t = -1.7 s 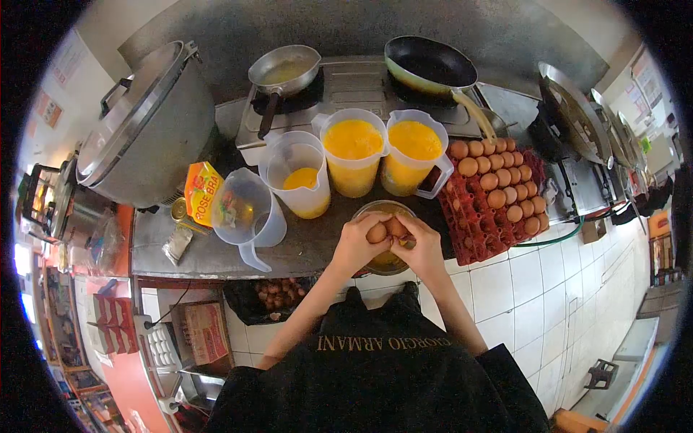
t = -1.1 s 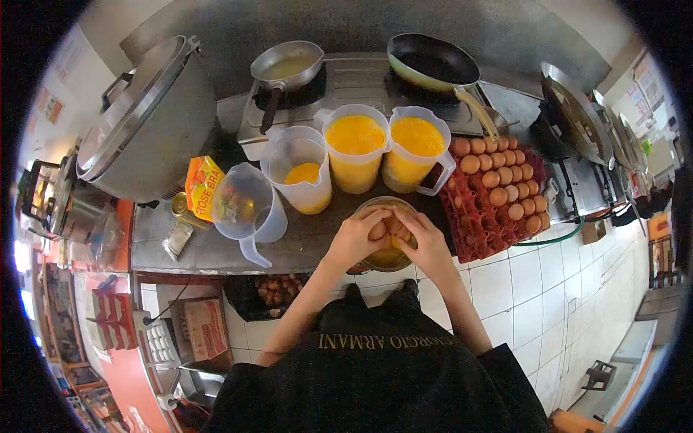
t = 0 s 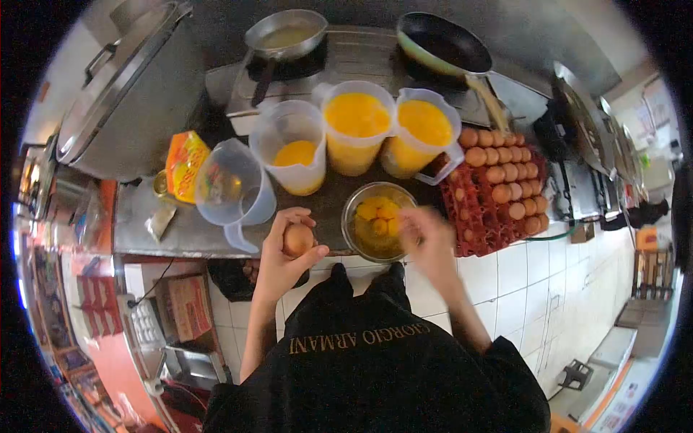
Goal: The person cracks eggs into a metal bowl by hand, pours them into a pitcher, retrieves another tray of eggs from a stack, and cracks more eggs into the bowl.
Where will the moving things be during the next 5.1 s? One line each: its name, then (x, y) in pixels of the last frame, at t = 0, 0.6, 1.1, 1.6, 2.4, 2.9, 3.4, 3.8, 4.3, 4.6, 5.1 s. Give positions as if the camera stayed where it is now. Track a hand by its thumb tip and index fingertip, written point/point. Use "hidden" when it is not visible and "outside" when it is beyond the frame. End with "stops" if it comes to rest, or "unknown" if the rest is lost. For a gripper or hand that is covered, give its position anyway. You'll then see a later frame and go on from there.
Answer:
brown egg: (298, 239) (368, 215) (392, 214) (372, 220) (371, 216) (366, 215) (318, 218) (265, 239) (347, 229) (362, 222) (387, 215)
brown egg: (501, 194) (501, 195) (421, 224) (399, 217) (394, 213) (398, 218) (393, 222) hidden hidden hidden hidden
brown egg: (516, 211) (516, 211) (516, 211) (516, 211) (516, 211) (516, 211) (516, 211) (516, 211) (516, 211) (522, 208) (436, 226)
left hand: (327, 247)/(309, 213) (369, 225)/(371, 196) (394, 229)/(395, 197) (387, 227)/(393, 195) (380, 222)/(383, 196) (374, 221)/(379, 198) (342, 218)/(335, 197) (291, 237)/(277, 215) (356, 245)/(358, 213) (366, 235)/(368, 205) (391, 228)/(390, 197)
right hand: (403, 227)/(402, 213) (499, 193)/(508, 180) (415, 230)/(445, 202) (405, 215)/(400, 203) (388, 223)/(397, 196) (395, 224)/(397, 196) (388, 230)/(395, 206) (287, 280)/(281, 254) (515, 213)/(527, 198) (519, 206)/(531, 201) (423, 229)/(445, 205)

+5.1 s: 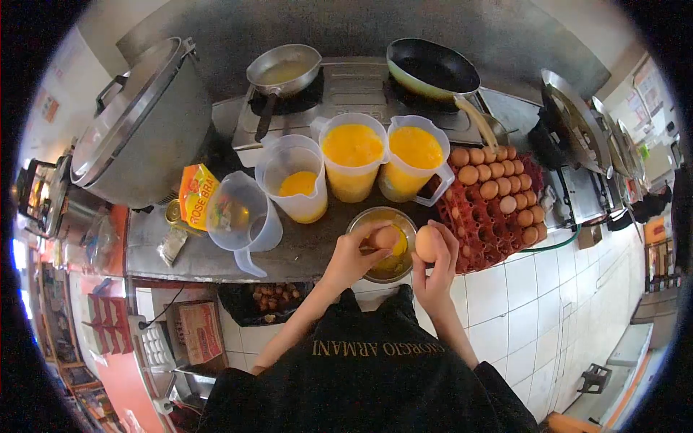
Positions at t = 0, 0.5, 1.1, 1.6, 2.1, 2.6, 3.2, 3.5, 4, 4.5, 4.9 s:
brown egg: (384, 237) (370, 235) (367, 237) (368, 238) (370, 232) (370, 234) (272, 269) (268, 269) (347, 250) (388, 243) (380, 241)
brown egg: (428, 244) (407, 233) (395, 238) (393, 237) (394, 233) (397, 238) (322, 288) hidden hidden hidden hidden
brown egg: (530, 235) (530, 235) (530, 235) (530, 235) (530, 235) (530, 235) (530, 235) (530, 235) (531, 233) (439, 242) (409, 235)
left hand: (389, 249)/(386, 221) (381, 247)/(385, 214) (383, 247)/(383, 216) (383, 245)/(383, 223) (381, 239)/(383, 219) (378, 240)/(383, 219) (300, 270)/(286, 248) (294, 271)/(278, 245) (354, 262)/(343, 232) (391, 257)/(390, 228) (383, 254)/(381, 224)
right hand: (417, 247)/(434, 224) (408, 238)/(411, 218) (403, 238)/(397, 225) (392, 246)/(397, 224) (392, 241)/(393, 217) (399, 245)/(396, 219) (325, 298)/(317, 272) (305, 304)/(297, 281) (525, 231)/(536, 216) (427, 250)/(447, 226) (397, 246)/(413, 217)

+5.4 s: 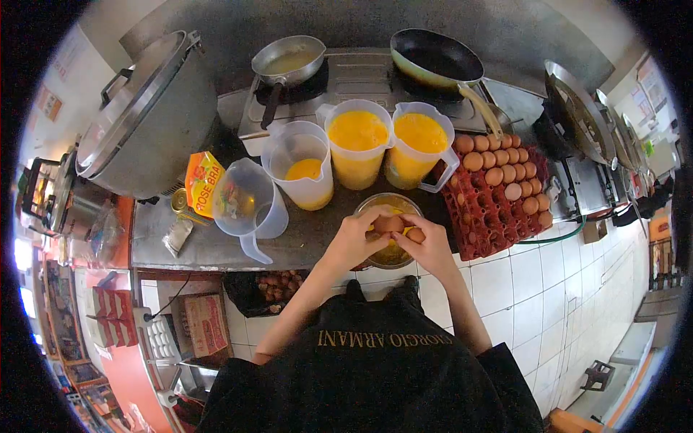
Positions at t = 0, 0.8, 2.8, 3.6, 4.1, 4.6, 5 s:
brown egg: (389, 224) (390, 221) (270, 292) hidden hidden hidden hidden
brown egg: (416, 234) (409, 234) hidden hidden (429, 230) (427, 210) (421, 228)
brown egg: (545, 219) (545, 219) hidden (416, 212) (396, 214) (392, 215) (392, 219)
left hand: (385, 232)/(386, 211) (387, 231)/(388, 208) (293, 305)/(280, 282) (393, 234)/(395, 203) (400, 225)/(400, 201) (398, 224)/(398, 200) (393, 225)/(395, 207)
right hand: (396, 233)/(401, 215) (393, 232)/(399, 208) (494, 201)/(499, 184) (392, 240)/(401, 203) (418, 237)/(432, 210) (418, 222)/(430, 195) (402, 225)/(406, 208)

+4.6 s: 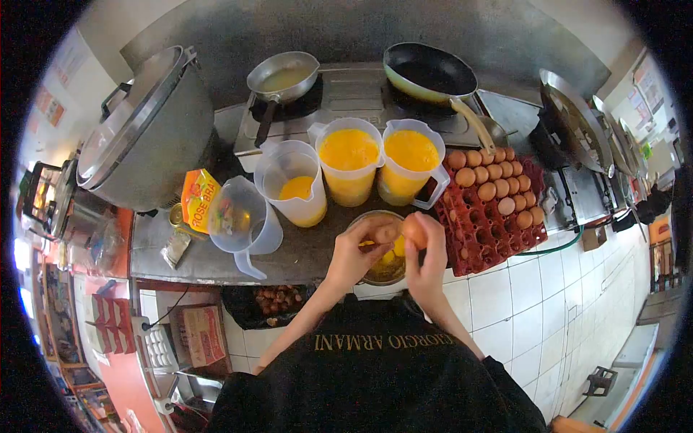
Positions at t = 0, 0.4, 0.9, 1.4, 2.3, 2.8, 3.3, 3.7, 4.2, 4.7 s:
brown egg: (415, 229) (411, 246) (402, 247) (411, 244) (453, 247) (478, 249) (429, 255) (429, 243) (415, 233) (401, 231)
brown egg: (524, 220) (524, 220) (524, 220) (524, 220) (524, 219) (478, 237) (414, 238) (407, 233) (381, 235) (376, 237)
left hand: (387, 243)/(387, 218) (383, 243)/(385, 225) (378, 245)/(379, 226) (380, 246)/(389, 218) (263, 308)/(256, 298) (340, 266)/(347, 251) (404, 247)/(405, 219) (404, 243)/(409, 215) (397, 242)/(397, 213) (393, 243)/(392, 217)
right hand: (406, 240)/(418, 214) (392, 243)/(397, 225) (391, 247)/(395, 225) (397, 241)/(404, 215) (514, 222)/(531, 216) (459, 250)/(471, 220) (411, 260)/(435, 234) (418, 249)/(428, 227) (430, 230)/(416, 220) (402, 243)/(407, 218)

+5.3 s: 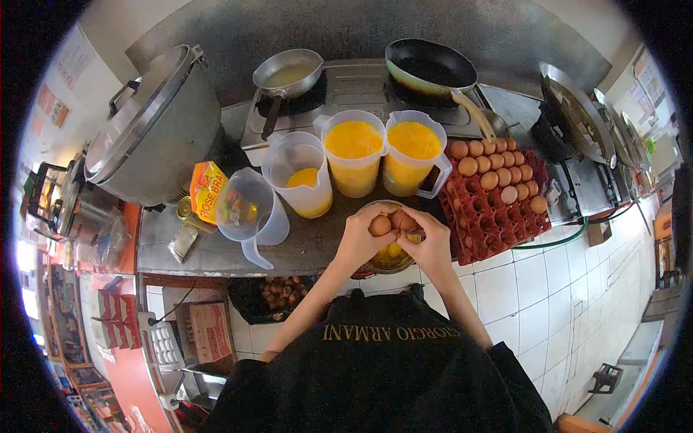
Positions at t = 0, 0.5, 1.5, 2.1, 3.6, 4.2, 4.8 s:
metal bowl: (387, 237) (387, 237) (387, 237) (391, 236) (315, 106) (266, 132) (370, 121)
brown egg: (380, 225) (377, 224) (222, 322) (257, 290) (251, 300) (255, 297) (278, 288)
left hand: (393, 231)/(390, 207) (391, 229)/(391, 204) (238, 310)/(232, 304) (276, 282)/(272, 277) (275, 285)/(271, 281) (281, 284)/(276, 278) (302, 286)/(289, 270)
right hand: (403, 230)/(406, 205) (403, 233)/(399, 205) (335, 287)/(325, 263) (417, 237)/(414, 229) (342, 85)/(339, 68) (314, 126)/(275, 105) (423, 148)/(414, 148)

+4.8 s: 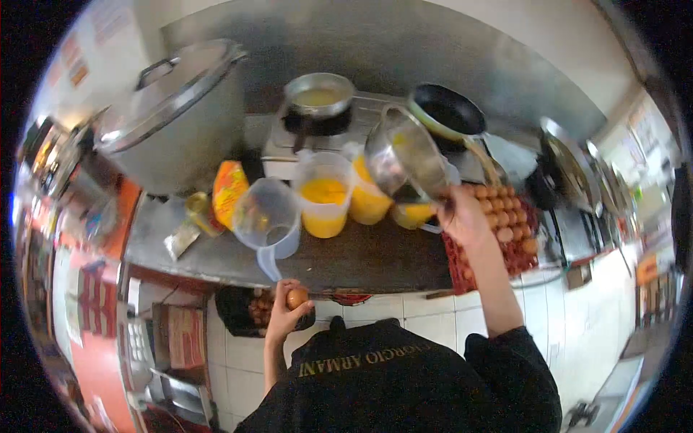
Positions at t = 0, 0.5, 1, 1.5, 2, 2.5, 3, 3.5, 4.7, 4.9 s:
metal bowl: (405, 155) (399, 258) (398, 249) stops
brown egg: (297, 298) (344, 272) (375, 258) (404, 241) (403, 236) (392, 234) (392, 235) (392, 237) (328, 269) (356, 261)
brown egg: (528, 246) (528, 246) (531, 245) (442, 249) (431, 233) (411, 236) (410, 235) (411, 236) hidden hidden
left hand: (312, 300)/(300, 284) (350, 285)/(347, 259) (378, 267)/(376, 245) (405, 252)/(408, 228) (406, 248)/(409, 224) (404, 242)/(405, 222) (402, 243)/(402, 221) (401, 243)/(403, 220) (339, 281)/(328, 252) (363, 272)/(358, 248)
right hand: (444, 185)/(436, 185) (422, 276)/(421, 268) (527, 243)/(535, 232) (438, 255)/(448, 232) (430, 237)/(436, 220) (411, 242)/(417, 223) (410, 243)/(415, 218) (409, 246)/(411, 219) (501, 233)/(508, 220) (502, 234)/(512, 223)

